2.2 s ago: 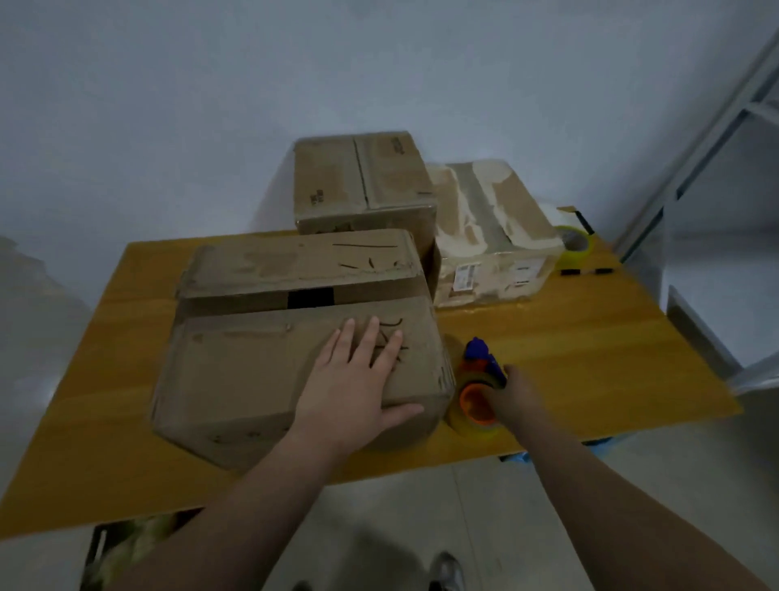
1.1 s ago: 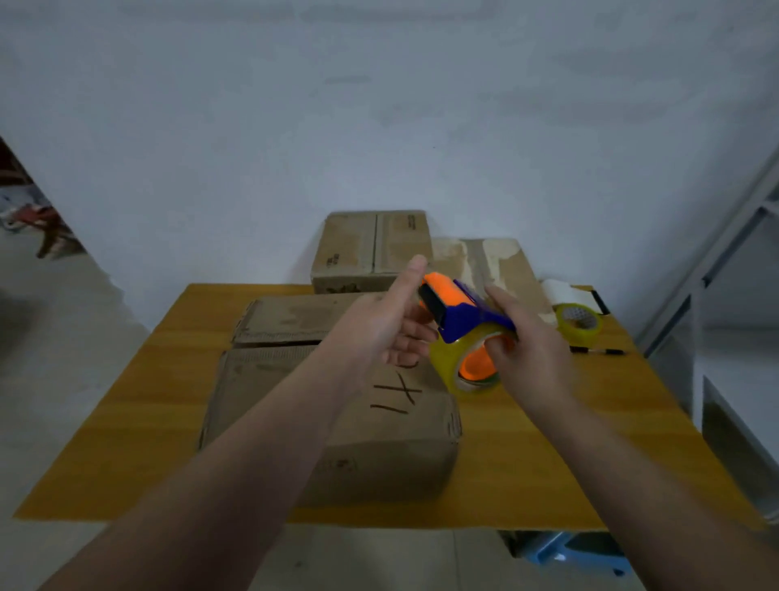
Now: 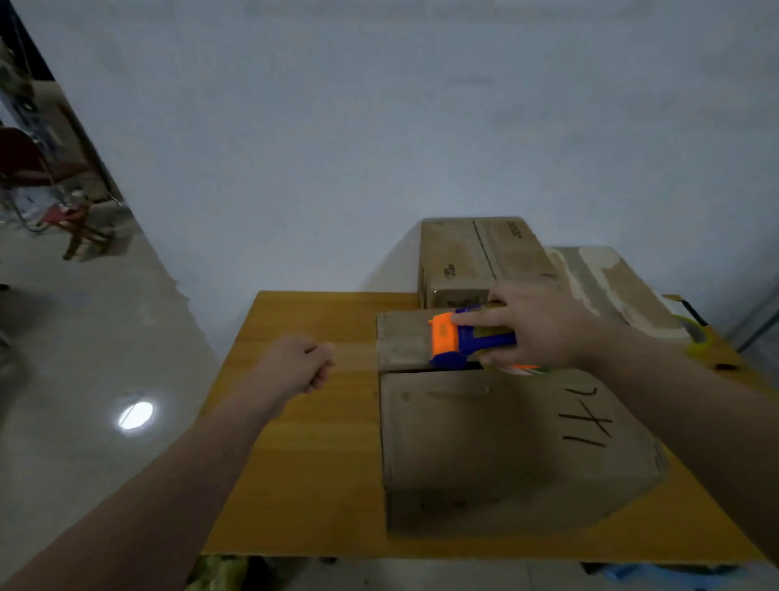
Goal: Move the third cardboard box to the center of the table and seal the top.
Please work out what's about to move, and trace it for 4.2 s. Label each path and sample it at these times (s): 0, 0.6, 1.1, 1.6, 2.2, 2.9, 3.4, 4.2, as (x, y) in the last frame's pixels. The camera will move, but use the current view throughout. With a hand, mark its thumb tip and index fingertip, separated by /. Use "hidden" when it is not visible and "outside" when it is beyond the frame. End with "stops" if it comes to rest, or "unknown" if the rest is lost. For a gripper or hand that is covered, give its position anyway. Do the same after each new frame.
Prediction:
large cardboard box with black marker writing: (505, 420) (505, 420) (505, 420) (505, 420) (505, 420) (486, 400) (493, 412) (486, 419)
blue and orange tape dispenser: (487, 345) (476, 356) (474, 359) (475, 360) (474, 356) (471, 351) (474, 359) (562, 371)
left hand: (328, 347)/(330, 368) (350, 364)/(345, 381) (371, 381)/(363, 413) (365, 361)/(363, 363) (439, 400)/(401, 341) (435, 387)/(390, 333) (432, 386)/(397, 336) (470, 389)/(423, 340)
right hand: (474, 352)/(446, 302) (455, 356)/(427, 323) (448, 359)/(421, 328) (448, 360)/(421, 328) (450, 371)/(424, 323) (424, 336)/(411, 297) (427, 340)/(401, 322) (529, 370)/(501, 343)

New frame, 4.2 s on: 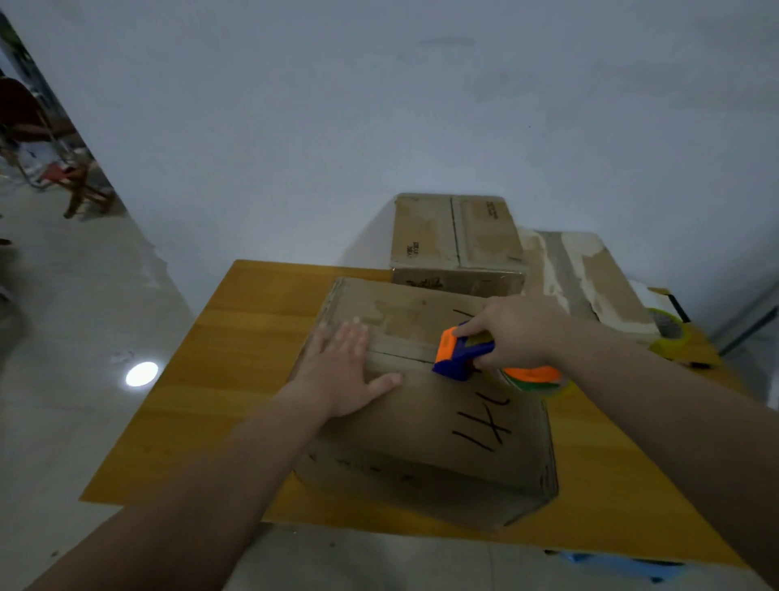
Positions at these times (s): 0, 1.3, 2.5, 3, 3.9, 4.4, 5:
large cardboard box with black marker writing: (422, 402) (345, 377) (353, 378) (338, 368) (343, 364) stops
blue and orange tape dispenser: (499, 359) (417, 337) (514, 353) (584, 374) (503, 415) (516, 437) (500, 451)
left hand: (404, 371)/(369, 318) (381, 367)/(359, 314) (479, 392)/(420, 327) (433, 379)/(402, 320) (438, 360)/(427, 320) (443, 360)/(427, 321) (442, 373)/(426, 331)
right hand: (464, 356)/(443, 326) (386, 336)/(369, 303) (478, 341)/(452, 319) (548, 378)/(521, 326) (478, 395)/(487, 393) (493, 413)/(499, 381) (506, 430)/(517, 434)

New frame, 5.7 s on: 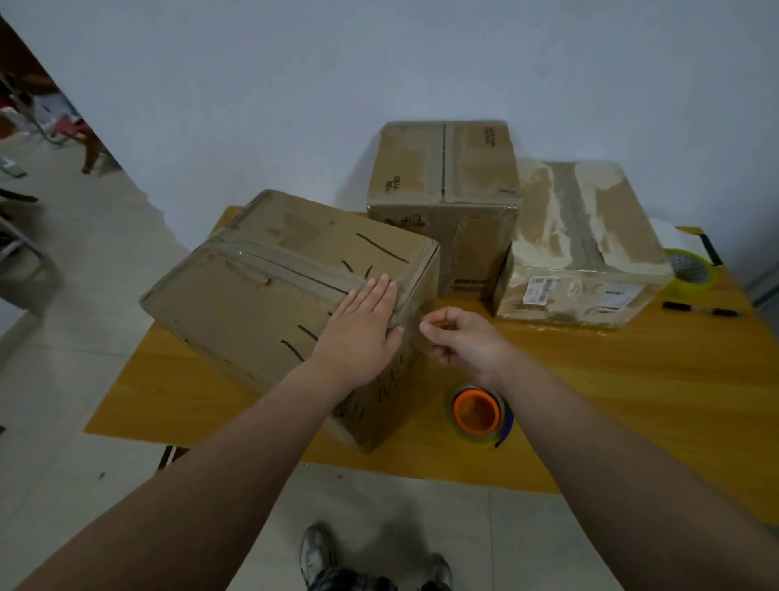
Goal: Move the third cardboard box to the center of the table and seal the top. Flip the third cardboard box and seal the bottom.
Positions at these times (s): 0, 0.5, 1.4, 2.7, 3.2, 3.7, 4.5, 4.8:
large cardboard box with black marker writing: (302, 311) (310, 308) (293, 319) (262, 288) (273, 299) stops
blue and orange tape dispenser: (480, 409) (480, 409) (480, 409) (476, 397) (448, 420) (362, 427) (156, 384) (145, 363)
left hand: (402, 321)/(393, 272) (397, 339)/(375, 280) (384, 344)/(367, 287) (358, 403)/(375, 363) (350, 421)/(360, 387) (305, 373)/(314, 418) (45, 334)/(40, 361) (68, 336)/(49, 369)
right hand: (417, 327)/(420, 322) (403, 328)/(417, 325) (375, 397)/(391, 349) (466, 407)/(500, 377) (459, 422)/(471, 392) (383, 442)/(385, 381) (172, 397)/(156, 314) (162, 358)/(140, 307)

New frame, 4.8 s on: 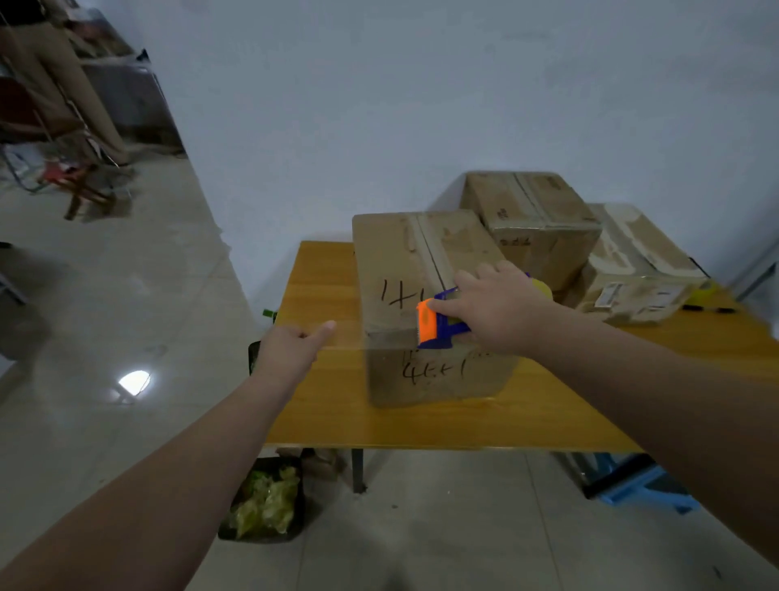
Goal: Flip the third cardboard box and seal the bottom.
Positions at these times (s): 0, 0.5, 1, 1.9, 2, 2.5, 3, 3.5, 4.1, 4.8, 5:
blue and orange tape dispenser: (469, 319) (467, 311) (464, 312) (462, 314) (463, 313) (460, 318) (462, 319) (463, 317) (479, 301) (536, 304) (510, 307)
left hand: (331, 321)/(315, 350) (338, 318)/(311, 329) (349, 332)/(335, 362) (316, 319)/(336, 329) (372, 385)/(350, 340) (363, 352)/(377, 306) (378, 364)/(385, 300) (377, 340)/(396, 304) (401, 350)/(399, 301) (459, 353)/(448, 300) (416, 346)/(421, 298)
right hand: (448, 325)/(419, 289) (450, 312)/(417, 284) (447, 311)/(417, 289) (444, 320)/(421, 290) (445, 319)/(422, 289) (444, 320)/(422, 289) (444, 320)/(424, 291) (441, 322)/(421, 291) (459, 324)/(420, 284) (508, 314)/(475, 295) (481, 317)/(452, 295)

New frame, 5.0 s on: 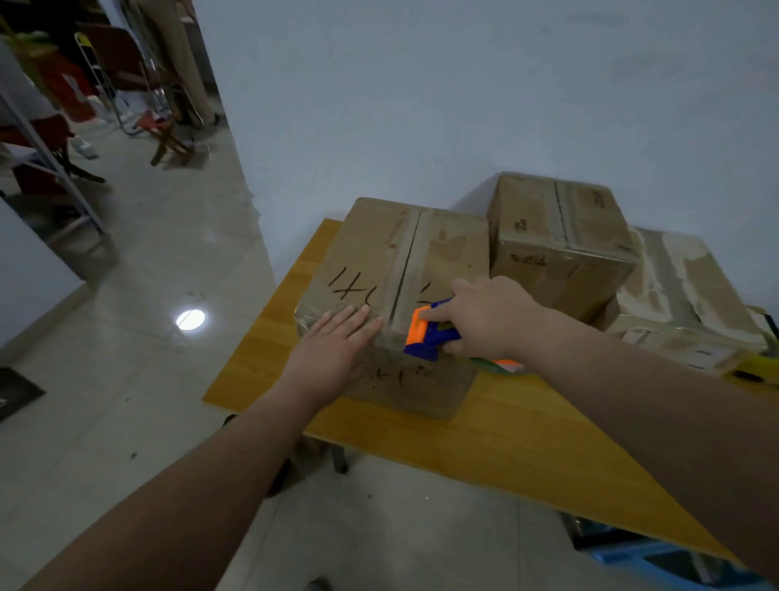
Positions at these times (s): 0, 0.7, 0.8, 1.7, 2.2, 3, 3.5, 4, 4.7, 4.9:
large cardboard box with black marker writing: (399, 305) (385, 299) (384, 300) (390, 297) (396, 301) (400, 294) (400, 294) (400, 294) (388, 288) (384, 290)
blue and orange tape dispenser: (460, 335) (499, 349) (496, 352) (618, 373) (625, 382) (544, 426) (511, 416) (519, 430) stops
left hand: (368, 352)/(383, 303) (364, 338)/(381, 293) (364, 341)/(381, 294) (428, 359)/(435, 312) (460, 377)/(461, 322) (451, 358)/(456, 323) (471, 359)/(454, 324) (475, 361)/(457, 324) (420, 356)/(436, 312) (412, 360)/(432, 315)
right hand: (433, 338)/(413, 306) (470, 353)/(448, 307) (463, 355)/(441, 312) (580, 378)/(550, 324) (580, 381)/(553, 330) (527, 425)/(531, 418) (507, 388)/(526, 382) (491, 348)/(470, 362) (462, 370)/(473, 368) (455, 366)/(462, 364)

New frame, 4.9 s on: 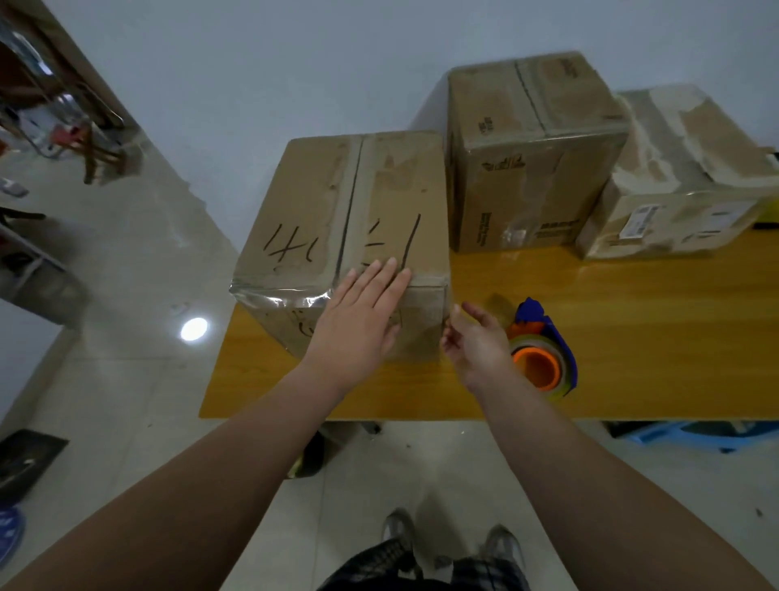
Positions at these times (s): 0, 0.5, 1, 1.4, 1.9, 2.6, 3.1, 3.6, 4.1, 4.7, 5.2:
left hand: (397, 317)/(405, 261) (396, 317)/(404, 264) (394, 313)/(405, 258) (388, 311)/(407, 254) (382, 313)/(404, 257) (385, 301)/(399, 249) (250, 317)/(270, 275) (236, 267)/(279, 241) (268, 302)/(260, 241) (316, 290)/(319, 235) (383, 283)/(387, 231)
right hand: (449, 309)/(457, 304) (512, 356)/(492, 298) (445, 320)/(456, 321) (434, 301)/(468, 307) (422, 307)/(468, 309) (428, 299)/(409, 249) (416, 293)/(417, 244) (258, 264)/(285, 230) (280, 307)/(284, 244) (329, 295)/(345, 246) (379, 277)/(392, 239)

